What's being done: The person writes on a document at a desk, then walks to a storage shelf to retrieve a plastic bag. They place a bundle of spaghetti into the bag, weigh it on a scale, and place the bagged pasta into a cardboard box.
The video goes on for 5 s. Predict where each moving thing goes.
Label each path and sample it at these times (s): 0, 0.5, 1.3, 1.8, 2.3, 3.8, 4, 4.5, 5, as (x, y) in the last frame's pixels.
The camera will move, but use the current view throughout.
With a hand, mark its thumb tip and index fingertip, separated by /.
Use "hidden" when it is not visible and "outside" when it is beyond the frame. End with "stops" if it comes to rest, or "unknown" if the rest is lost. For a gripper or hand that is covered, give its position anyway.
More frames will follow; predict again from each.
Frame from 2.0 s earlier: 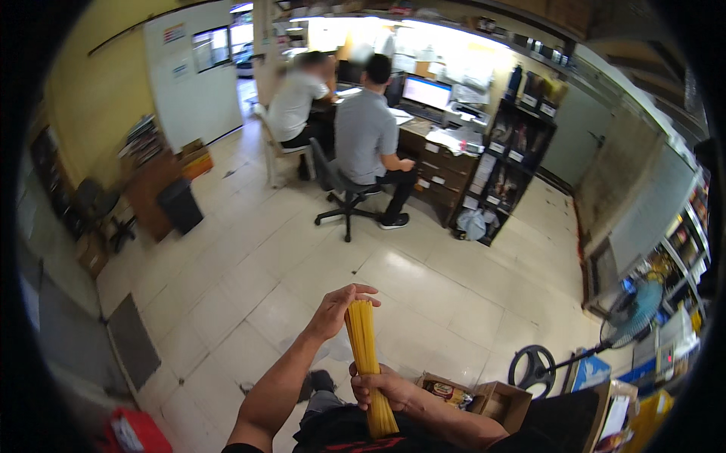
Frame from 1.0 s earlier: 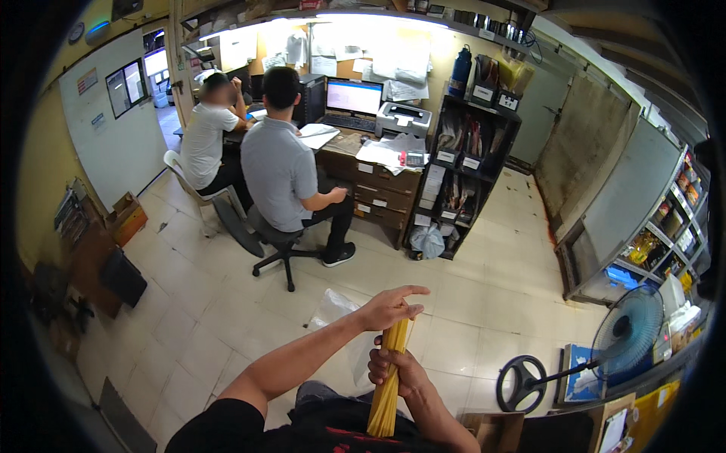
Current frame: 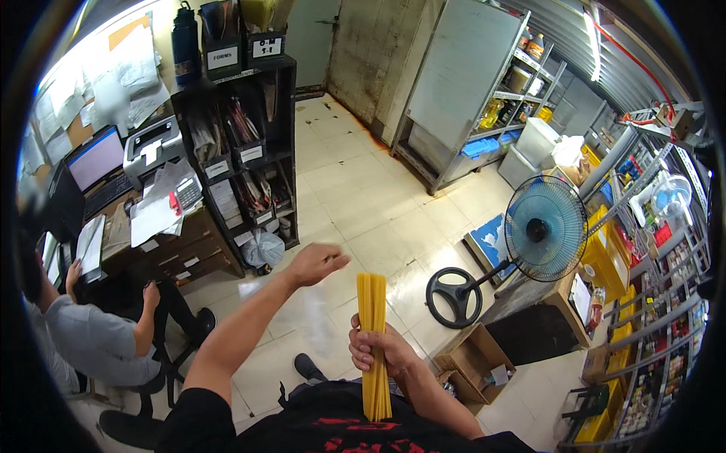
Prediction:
bundle of dry spaghetti: (373, 345) (377, 303) (373, 291) (380, 279) (365, 297) (287, 294) (270, 285) (218, 322) (221, 321)
clear plastic bag: (315, 317) (304, 301) (300, 289) (321, 265) (274, 281) (208, 231) (184, 227) (168, 326) (112, 305)
left hand: (346, 262)/(338, 268) (361, 270)/(357, 276) (371, 283)/(355, 274) (294, 248)/(292, 230) (255, 286)/(249, 285) (209, 226)/(212, 224) (155, 211)/(179, 208) (143, 305)/(159, 298) (130, 298)/(115, 283)
right hand: (363, 335)/(357, 325) (368, 286)/(368, 281) (363, 280)/(363, 274) (371, 269)/(375, 261) (355, 288)/(358, 279) (271, 300)/(271, 290) (251, 295)/(250, 287) (217, 344)/(188, 324) (208, 329)/(179, 296)

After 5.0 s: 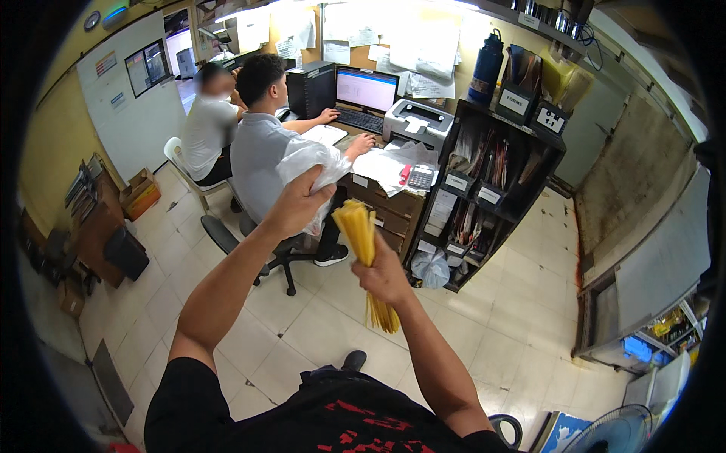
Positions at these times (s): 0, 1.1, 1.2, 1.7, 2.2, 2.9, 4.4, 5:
bundle of dry spaghetti: (369, 266) (301, 244) (307, 239) (330, 238) (344, 273) (368, 254) (421, 332) (459, 374)
clear plastic bag: (312, 176) (262, 212) (277, 214) (309, 228) (337, 246) (322, 209) (412, 309) (468, 362)
left hand: (330, 187)/(328, 169) (263, 275)/(258, 250) (277, 283)/(279, 261) (312, 287)/(324, 266) (341, 299)/(345, 286) (330, 274)/(331, 252) (374, 309)/(383, 297) (442, 339)/(447, 339)
right hand: (356, 260)/(362, 223) (281, 251)/(271, 240) (285, 234)/(277, 224) (306, 240)/(305, 211) (331, 263)/(318, 242) (348, 246)/(350, 230) (428, 307)/(421, 307) (484, 373)/(481, 368)

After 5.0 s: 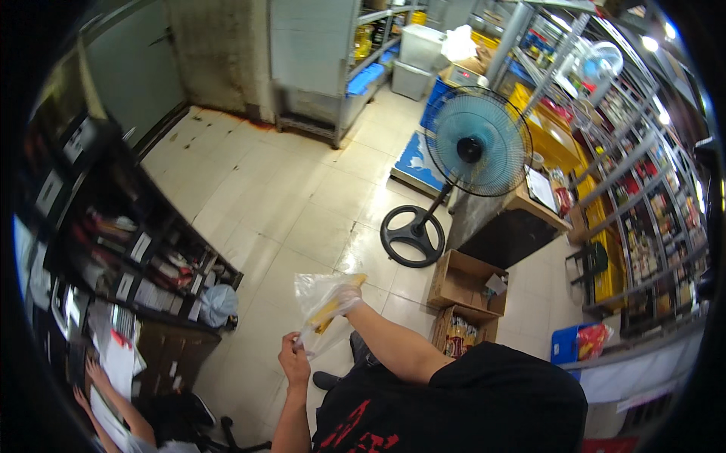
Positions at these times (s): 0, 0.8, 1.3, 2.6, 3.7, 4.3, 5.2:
bundle of dry spaghetti: (337, 304) (321, 199) (340, 128) (421, 161) (422, 156) (394, 86) (406, 230)
clear plastic bag: (324, 302) (322, 201) (346, 128) (418, 161) (416, 153) (397, 87) (392, 252)
left hand: (299, 341)/(299, 335) (302, 177)/(303, 173) (333, 119)/(333, 120) (350, 127)/(349, 130) (351, 124)/(349, 130) (369, 112)/(368, 114) (388, 244)/(389, 253)
right hand: (338, 277)/(331, 279) (327, 202)/(328, 209) (363, 134)/(364, 135) (420, 165)/(422, 166) (419, 157)/(419, 158) (396, 91)/(394, 94) (381, 204)/(402, 209)

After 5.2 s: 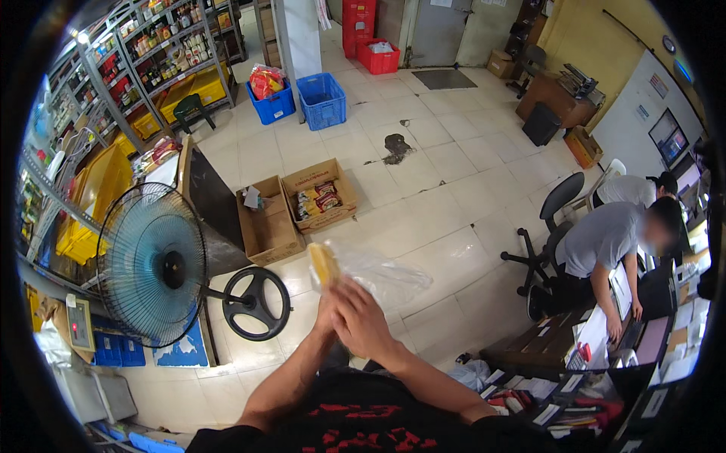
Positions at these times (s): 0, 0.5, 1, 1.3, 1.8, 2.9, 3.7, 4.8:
bundle of dry spaghetti: (328, 277) (393, 170) (416, 106) (416, 77) (379, 52) (291, 43) (224, 58) (168, 89)
clear plastic bag: (361, 272) (404, 175) (421, 104) (410, 78) (379, 51) (285, 43) (220, 60) (165, 90)
left hand: (344, 288)/(347, 283) (404, 172)/(407, 172) (411, 111)/(412, 113) (406, 86)/(406, 92) (384, 60)/(387, 62) (294, 39)/(295, 45) (219, 60)/(226, 59) (159, 92)/(157, 93)
right hand: (335, 314)/(328, 288) (410, 196)/(417, 199) (442, 93)/(441, 101) (405, 62)/(407, 66) (376, 36)/(376, 37) (275, 44)/(276, 44) (219, 56)/(214, 61) (155, 87)/(159, 88)

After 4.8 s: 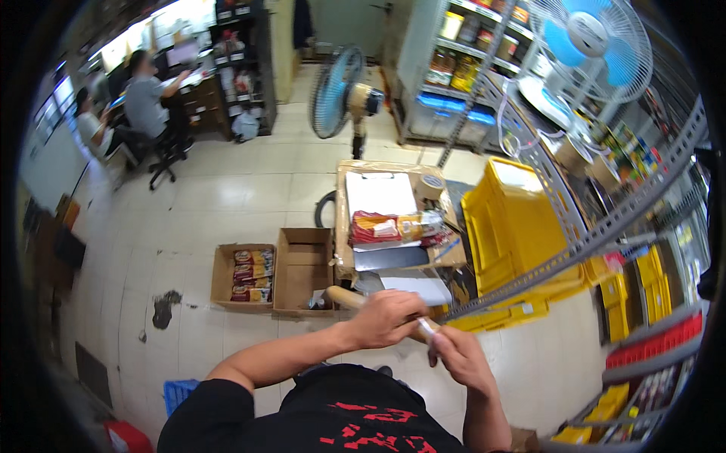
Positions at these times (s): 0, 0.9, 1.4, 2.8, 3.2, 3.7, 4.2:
bundle of dry spaghetti: (380, 313) (479, 353) (405, 304) (393, 310) (390, 316) (385, 325) (393, 337)
clear plastic bag: (391, 316) (486, 358) (408, 307) (395, 312) (393, 318) (389, 327) (395, 336)
left hand: (419, 323)/(421, 314) (519, 358)/(516, 348) (400, 315)/(404, 313) (403, 316)/(406, 318) (403, 319)/(408, 324) (397, 325)/(397, 330) (401, 333)/(406, 338)
right hand: (437, 334)/(435, 354) (503, 320)/(528, 300) (408, 309)/(412, 318) (403, 318)/(408, 317) (408, 323)/(412, 321) (400, 327)/(405, 324) (405, 327)/(406, 325)

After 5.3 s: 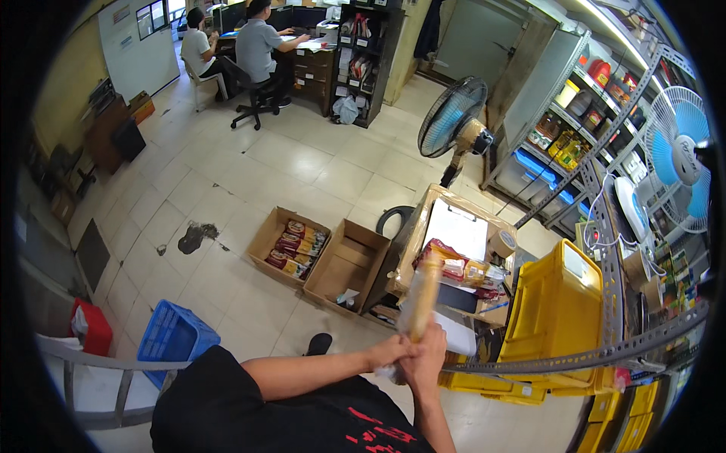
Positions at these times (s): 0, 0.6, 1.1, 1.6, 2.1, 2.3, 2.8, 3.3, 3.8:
bundle of dry spaghetti: (420, 311) (281, 326) (275, 330) (276, 290) (289, 256) (289, 256) (289, 256) (289, 256) hidden
clear plastic bag: (414, 319) (281, 328) (275, 332) (276, 291) (289, 256) (289, 256) (289, 256) (289, 256) hidden
red and yellow spaghetti package: (459, 266) (459, 266) (459, 266) (459, 266) (459, 266) (459, 266) (459, 266) (462, 263) (428, 297)
left hand: (419, 347)/(420, 347) (291, 322)/(286, 324) (282, 333)/(281, 334) (283, 279)/(282, 281) (303, 291)/(301, 291) (306, 311)/(308, 311) (392, 268)/(392, 242) (439, 250)/(436, 249) (407, 247)/(408, 232)
right hand: (406, 341)/(427, 319) (398, 413)/(400, 413) (388, 417)/(387, 416) (382, 433)/(380, 432) (387, 421)/(385, 421) (392, 415)/(389, 414) (456, 340)/(456, 336) (481, 273)/(493, 252) (460, 312)/(467, 315)

